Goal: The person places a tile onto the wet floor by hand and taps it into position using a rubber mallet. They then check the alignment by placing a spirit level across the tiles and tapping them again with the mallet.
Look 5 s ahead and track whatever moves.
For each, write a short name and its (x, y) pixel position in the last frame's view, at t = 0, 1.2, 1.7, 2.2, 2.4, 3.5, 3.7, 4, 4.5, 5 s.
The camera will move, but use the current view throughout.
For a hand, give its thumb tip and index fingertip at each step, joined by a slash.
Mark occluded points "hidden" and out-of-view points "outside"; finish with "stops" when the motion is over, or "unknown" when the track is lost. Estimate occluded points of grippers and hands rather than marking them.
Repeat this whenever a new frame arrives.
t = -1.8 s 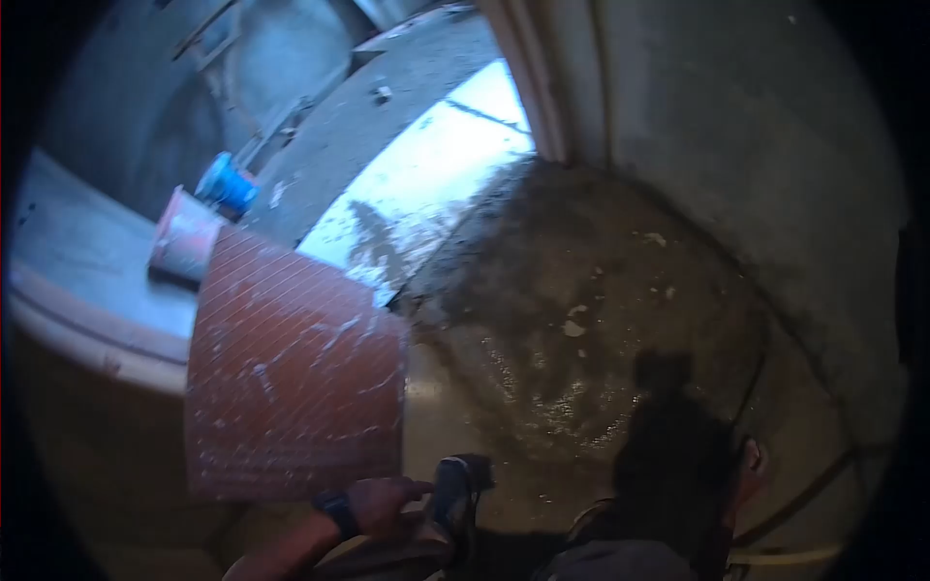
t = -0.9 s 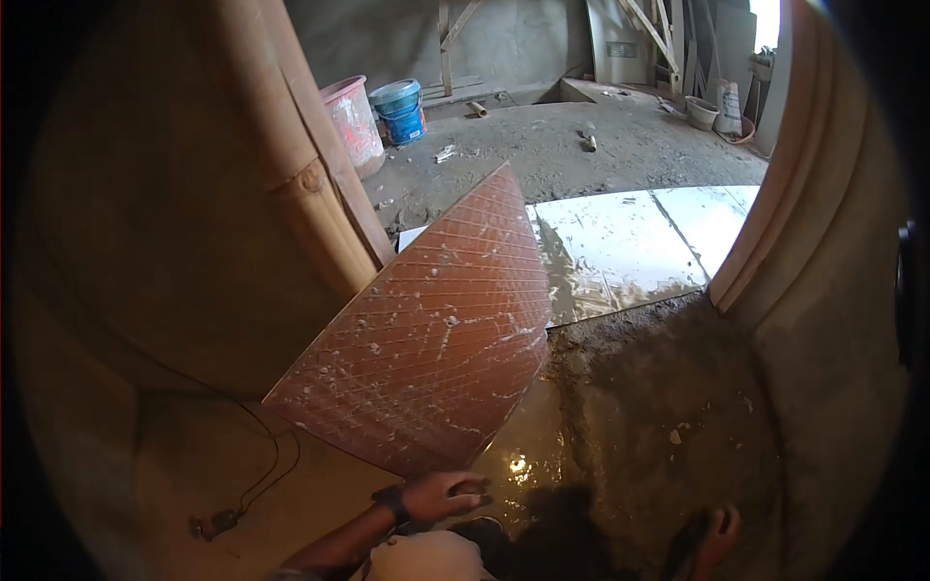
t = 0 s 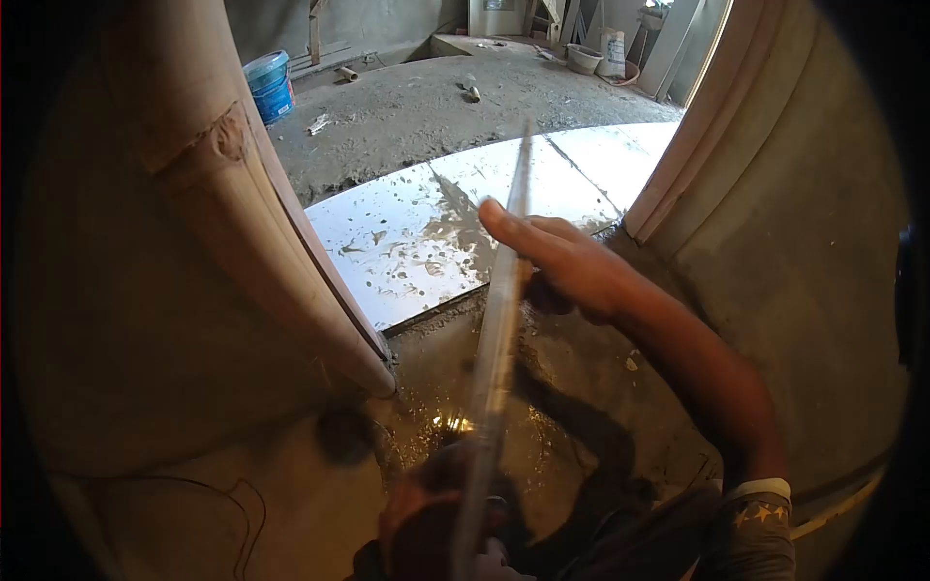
notched ceramic tile with cream face and red-brown back: (497, 356) (595, 392) (604, 369) (613, 383) (613, 367) (601, 340) (599, 339) (601, 342) (601, 343) (609, 340)
left hand: (498, 512)/(441, 438) (474, 473)/(490, 470) (480, 397)/(481, 390) (532, 357)/(504, 359) (536, 331)/(509, 334) (527, 284)/(504, 301) (525, 286)/(502, 301) (520, 290)/(496, 305) (521, 293)/(500, 306) (550, 300)/(527, 315)
right hand: (492, 209)/(512, 282) (672, 345)/(660, 333) (712, 389)/(702, 386) (697, 415)/(689, 424) (695, 404)/(687, 411) (688, 368)/(676, 388) (686, 372)/(675, 385) (689, 368)/(678, 379) (693, 365)/(682, 365) (700, 364)/(688, 371)

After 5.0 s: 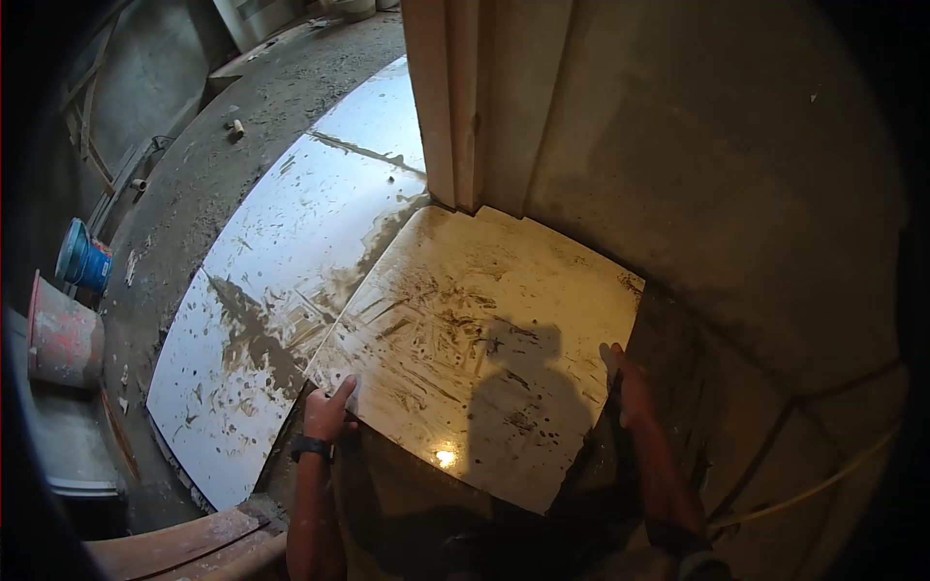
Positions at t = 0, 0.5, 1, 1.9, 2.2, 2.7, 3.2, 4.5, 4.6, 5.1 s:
black rubber mallet with wooden handle: hidden hidden hidden (728, 535) (728, 535) (712, 541) hidden (434, 330) (432, 340) (455, 354)
left hand: (353, 377)/(347, 396) (348, 379)/(337, 405) (349, 381)/(341, 412) (347, 373)/(302, 357) (342, 369)/(296, 354) (364, 360)/(309, 360) (376, 352)/(326, 332) (372, 333)/(319, 311) (373, 334)/(321, 311) unknown
right hand: (619, 347)/(608, 354) (615, 351)/(605, 356) (617, 354)/(605, 354) (643, 478)/(649, 460) (690, 497)/(693, 492) (685, 553)/(692, 556) (695, 488)/(697, 488) (452, 378)/(463, 385) (452, 384)/(468, 388) (476, 405)/(477, 409)

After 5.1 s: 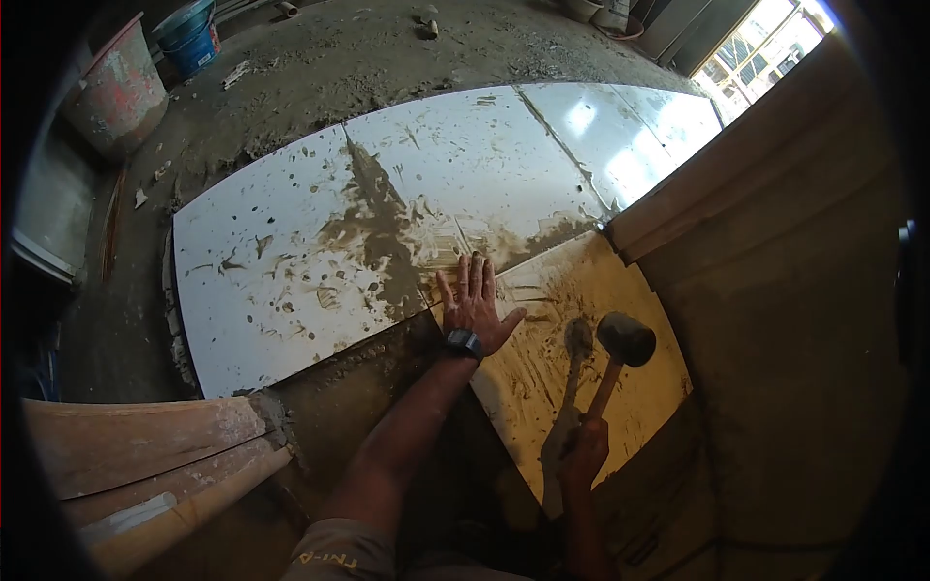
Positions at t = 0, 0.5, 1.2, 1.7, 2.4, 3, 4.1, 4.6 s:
black rubber mallet with wooden handle: (612, 372) (591, 378) (600, 357) (582, 337) (633, 343) (654, 322) (647, 313) (633, 309)
right hand: (593, 418)/(576, 420) (577, 428)/(567, 430) (574, 415)/(569, 411) (567, 402)/(564, 402) (600, 395)/(587, 400) (627, 385)/(608, 391) (621, 374)/(608, 380) (611, 374)/(603, 378)

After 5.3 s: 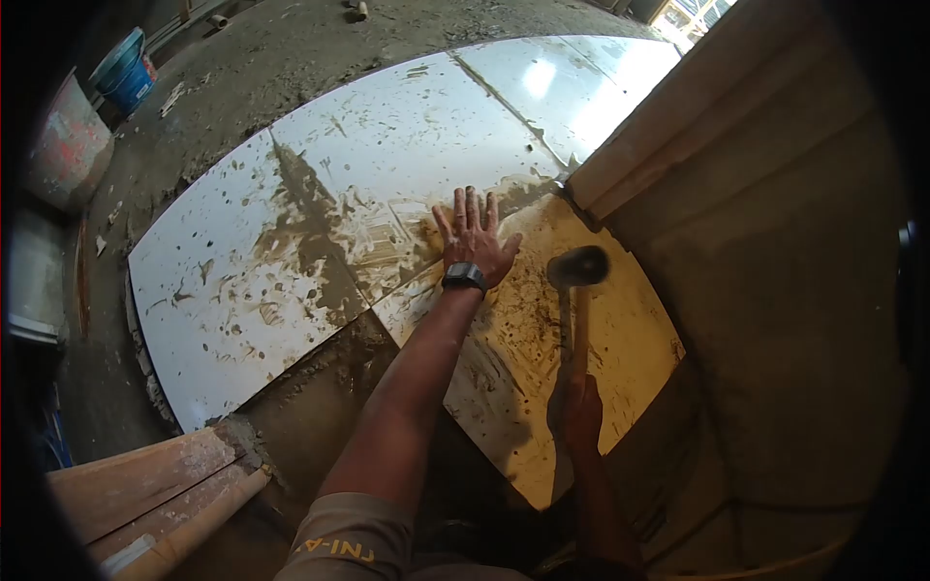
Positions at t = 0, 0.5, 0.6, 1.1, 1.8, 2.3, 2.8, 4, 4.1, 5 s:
black rubber mallet with wooden handle: (581, 302) (600, 308) (592, 298) (574, 337) (576, 360) (554, 339) (549, 342) (550, 313) (532, 318) (593, 287)
right hand: (575, 374)/(572, 381) (579, 381)/(573, 390) (583, 379)/(577, 388) (563, 412)/(563, 422) (553, 434)/(548, 437) (542, 414)/(540, 420) (533, 418)/(532, 424) (541, 396)/(536, 401) (533, 397)/(533, 403) (578, 377)/(564, 389)

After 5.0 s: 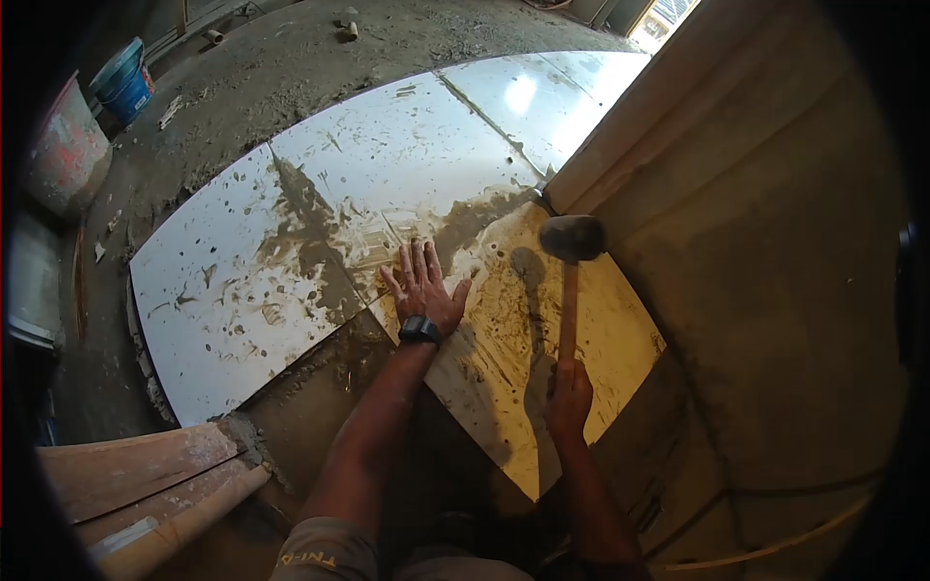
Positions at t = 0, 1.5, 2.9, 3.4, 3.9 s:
black rubber mallet with wooden handle: (570, 280) (565, 300) (567, 298) (632, 271) (601, 267)
left hand: (464, 282)/(425, 243) (524, 263)/(533, 231) (532, 254)/(515, 217) stops
right hand: (560, 363)/(548, 377) (584, 358)/(597, 359) (583, 355)/(599, 349) (599, 332)/(589, 341) (585, 329)/(581, 338)

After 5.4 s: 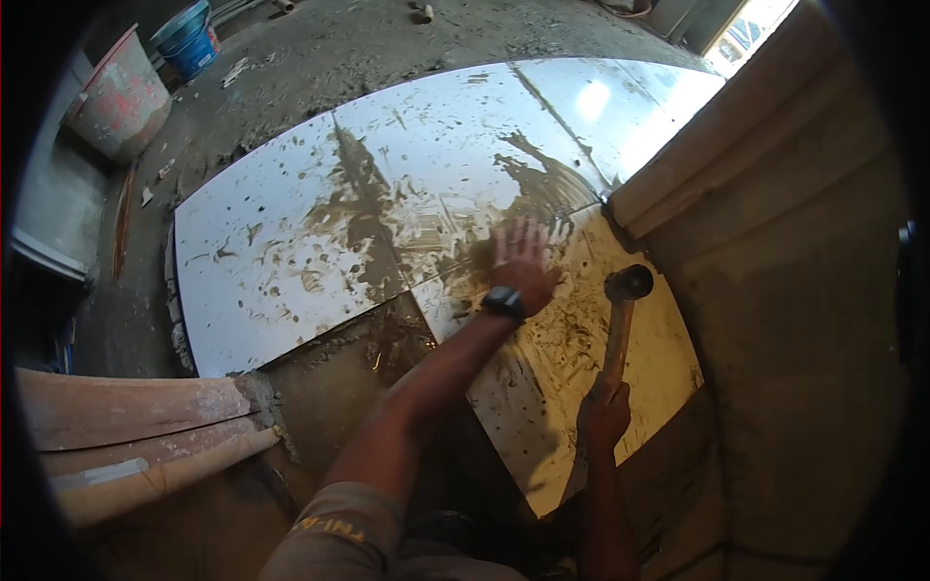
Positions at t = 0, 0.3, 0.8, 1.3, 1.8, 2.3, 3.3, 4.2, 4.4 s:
black rubber mallet with wooden handle: (622, 315) (620, 313) (599, 317) (594, 314) (601, 302) (630, 346) (620, 310) (634, 277) (618, 277)
left hand: (563, 267)/(539, 226) (546, 280)/(514, 228) (542, 281)/(511, 228) (555, 265)/(521, 221) unknown
right hand: (609, 377)/(608, 388) (612, 378)/(606, 392) (586, 386)/(587, 397) (582, 383)/(588, 389) (586, 367)/(588, 381) (600, 411)/(592, 415) (605, 383)/(594, 395) (616, 345)/(607, 358) (608, 336)/(604, 355)

